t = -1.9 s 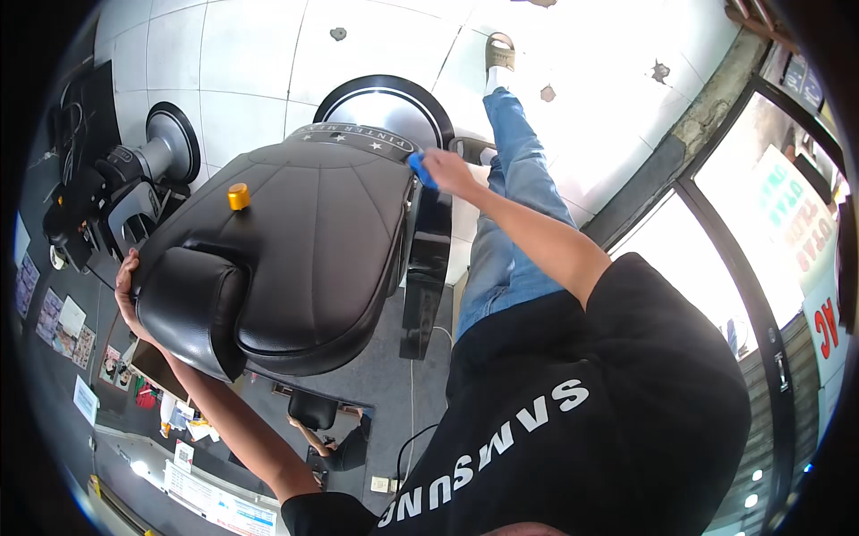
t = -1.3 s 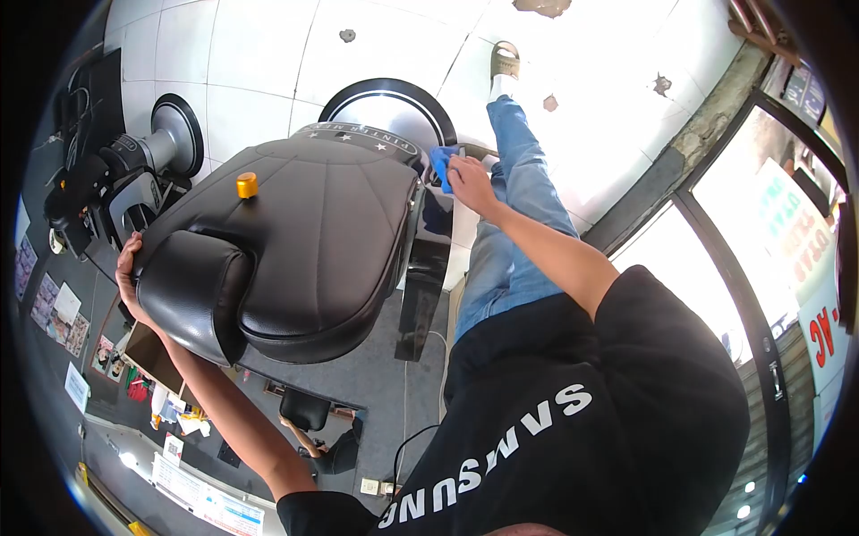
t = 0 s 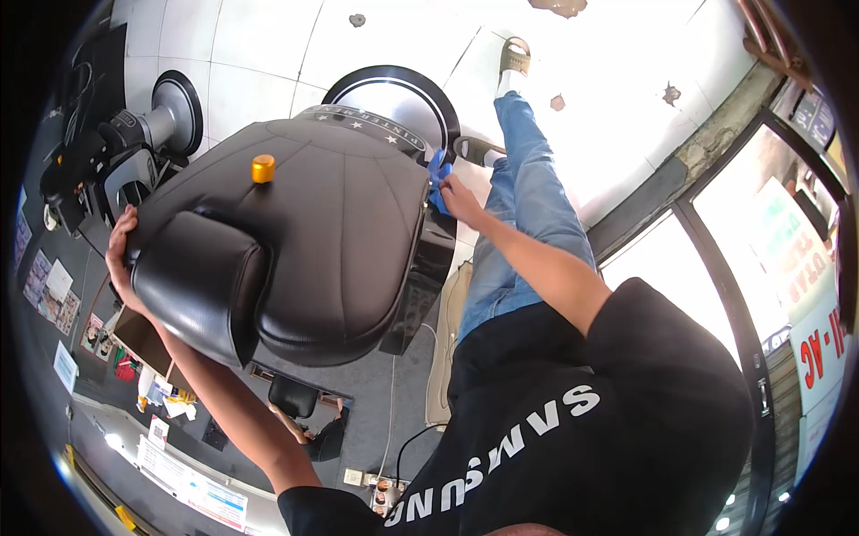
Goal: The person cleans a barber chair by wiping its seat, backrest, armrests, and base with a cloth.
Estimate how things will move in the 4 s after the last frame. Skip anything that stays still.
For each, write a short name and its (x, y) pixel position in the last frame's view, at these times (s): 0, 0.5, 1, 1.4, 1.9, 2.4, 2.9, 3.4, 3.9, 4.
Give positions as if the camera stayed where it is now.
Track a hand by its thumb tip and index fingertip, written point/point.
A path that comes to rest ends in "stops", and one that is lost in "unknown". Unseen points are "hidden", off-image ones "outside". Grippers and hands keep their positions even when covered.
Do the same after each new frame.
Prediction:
blue cleaning cloth: (439, 181) (477, 236) (271, 353) (378, 381) (394, 368) (403, 322) (391, 339) (396, 344) (391, 339) (380, 339)
left hand: (131, 242)/(130, 230) (123, 232)/(135, 207) (189, 294)/(176, 286) (371, 352)/(363, 348) (374, 377)/(378, 346) (387, 337)/(394, 335) (406, 345)/(382, 359) (415, 345)/(378, 334) (375, 338)/(374, 332) (362, 340)/(365, 333)
right hand: (443, 190)/(442, 185) (505, 222)/(487, 218) (351, 374)/(283, 366) (427, 398)/(389, 389) (360, 361)/(337, 345) (390, 356)/(382, 343) (422, 355)/(418, 341) (413, 348)/(412, 338) (383, 309)/(380, 301) (380, 307)/(380, 295)

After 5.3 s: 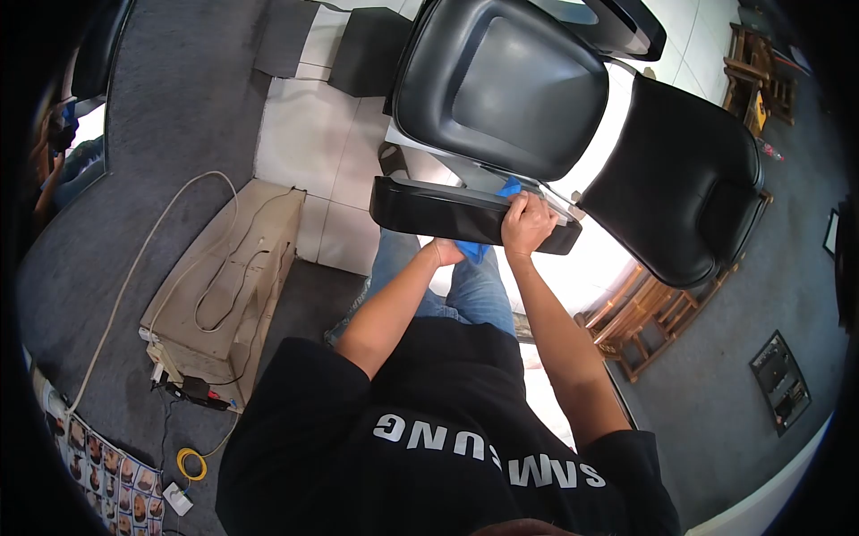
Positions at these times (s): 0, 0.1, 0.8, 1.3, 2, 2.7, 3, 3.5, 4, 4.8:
blue cleaning cloth: (478, 247) (507, 188) (445, 166) (398, 131) (391, 17) (385, 115) (360, 61) (392, 69) (350, 184) (397, 41)
left hand: (459, 209)/(480, 212) (461, 208)/(482, 212) (403, 166)/(419, 166) (399, 153)/(397, 142) (379, 26)/(388, 30) (386, 122)/(387, 127) (356, 58)/(364, 57) (392, 82)/(394, 94) (330, 175)/(340, 175) (408, 43)/(411, 51)

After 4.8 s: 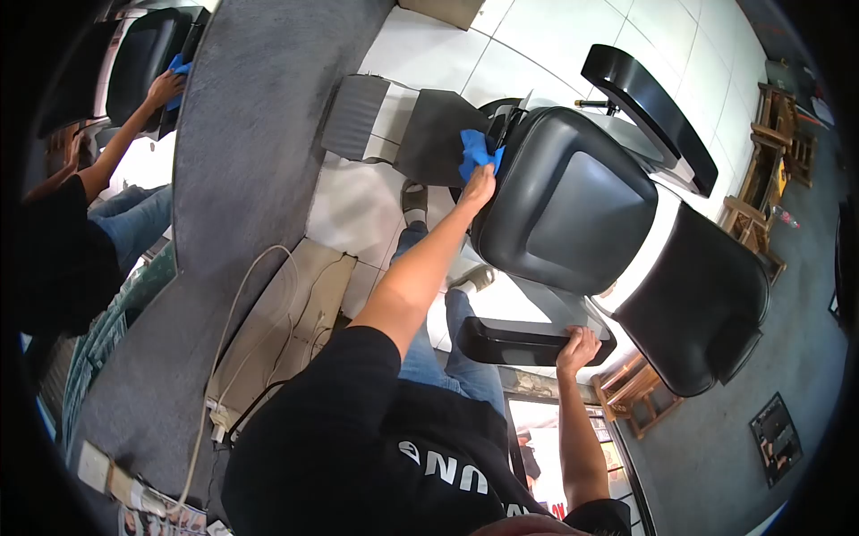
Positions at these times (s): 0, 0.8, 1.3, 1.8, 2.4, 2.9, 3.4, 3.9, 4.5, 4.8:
blue cleaning cloth: (478, 154) (475, 155) (534, 93) (466, 203) (495, 106) (468, 162) (457, 200) (485, 126) (463, 177) (499, 100)
left hand: (491, 163)/(489, 163) (470, 164)/(470, 166) (540, 111)/(537, 111) (464, 234)/(462, 228) (490, 123)/(493, 127) (463, 165)/(460, 177) (448, 217)/(454, 222) (483, 126)/(489, 140) (460, 175)/(471, 187) (490, 108)/(500, 117)

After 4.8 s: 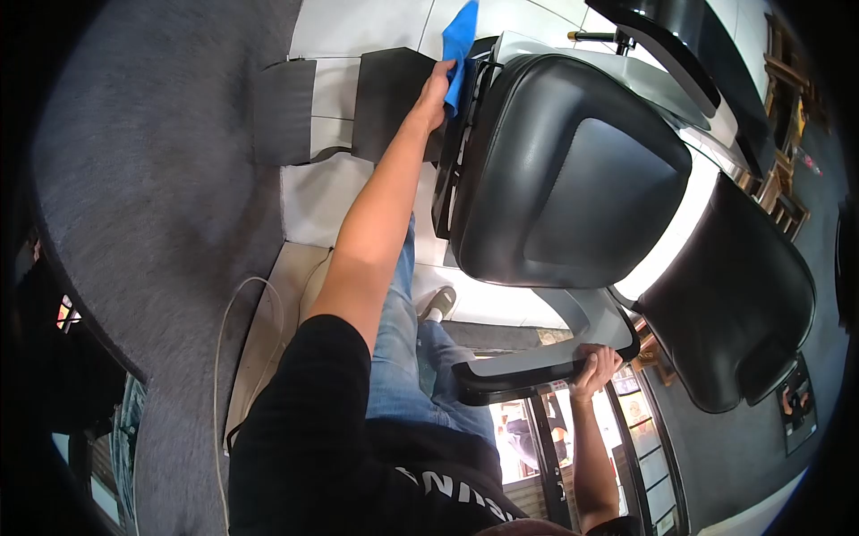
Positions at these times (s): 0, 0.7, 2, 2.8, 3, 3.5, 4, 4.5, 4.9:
blue cleaning cloth: (459, 51) (436, 238) (535, 300) (540, 303) (537, 299) (484, 269) (446, 248) (440, 201) (442, 215)
left hand: (448, 65)/(466, 73) (440, 280)/(441, 271) (558, 324)/(556, 306) (553, 331)/(553, 311) (539, 330)/(540, 307) (468, 280)/(475, 263) (433, 242)/(448, 241) (430, 196)/(445, 189) (438, 208)/(451, 202)

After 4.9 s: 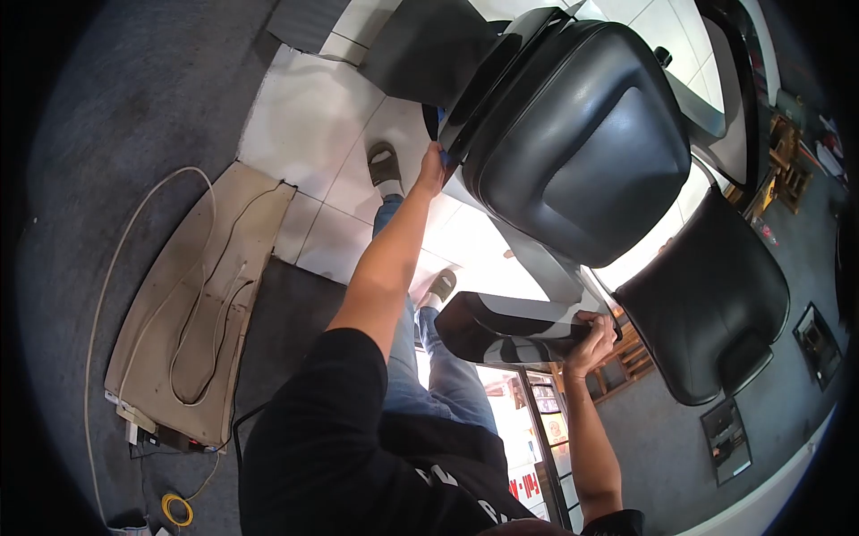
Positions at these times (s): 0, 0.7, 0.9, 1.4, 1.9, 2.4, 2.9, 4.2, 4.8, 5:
blue cleaning cloth: (443, 150) (443, 162) (430, 171) (469, 120) (475, 114) (532, 41) (533, 46) (627, 480) (624, 444) (626, 444)
left hand: (442, 141)/(456, 140) (435, 160)/(438, 173) (409, 175)/(424, 183) (494, 127)/(480, 125) (476, 110)/(469, 130) (542, 16)/(530, 35) (540, 54)/(523, 58) (624, 490)/(625, 470) (611, 455)/(613, 446) (610, 454)/(621, 447)
right hand: (600, 319)/(583, 320) (601, 319)/(584, 319) (599, 320)/(584, 320) (600, 318)/(582, 318) (599, 316)/(582, 317) (600, 316)/(582, 318) (602, 317)/(586, 318) (605, 336)/(598, 313) (607, 427)/(595, 416) (632, 444)/(627, 432)

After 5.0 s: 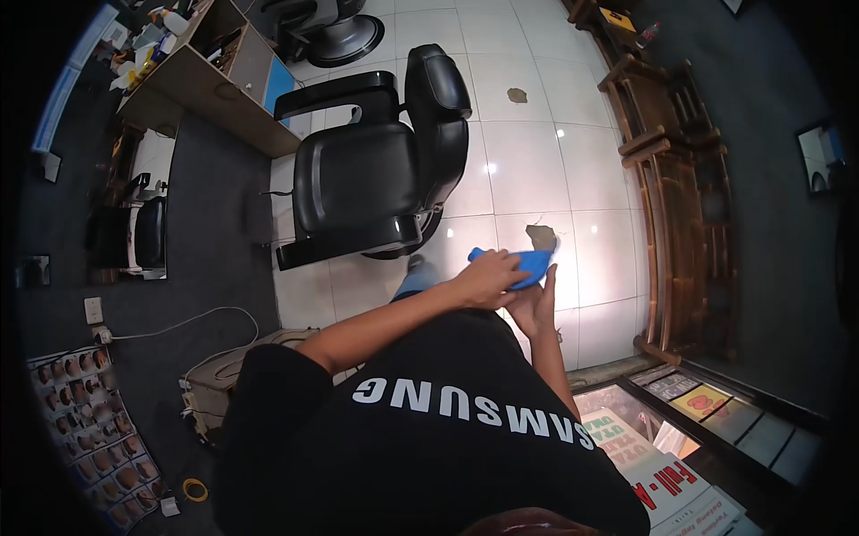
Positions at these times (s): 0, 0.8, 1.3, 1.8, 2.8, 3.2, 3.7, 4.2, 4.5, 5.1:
blue cleaning cloth: (521, 267) (483, 100) (438, 51) (427, 35) (419, 80) (378, 79) (379, 124) (401, 113) (364, 115) (348, 126)
left hand: (516, 295)/(525, 277) (459, 61)/(434, 44) (463, 64)/(429, 44) (458, 68)/(421, 48) (434, 43)/(401, 43) (430, 44)/(401, 48) (434, 50)/(407, 54) (449, 66)/(425, 70) (457, 76)/(428, 80) (457, 81)/(428, 84)
right hand: (555, 265)/(513, 258) (481, 95)/(463, 113) (442, 53)/(426, 72) (439, 34)/(426, 56) (421, 74)/(434, 90) (378, 78)/(392, 93) (378, 121)/(389, 131) (401, 107)/(416, 119) (370, 112)/(375, 119) (349, 125)/(357, 134)

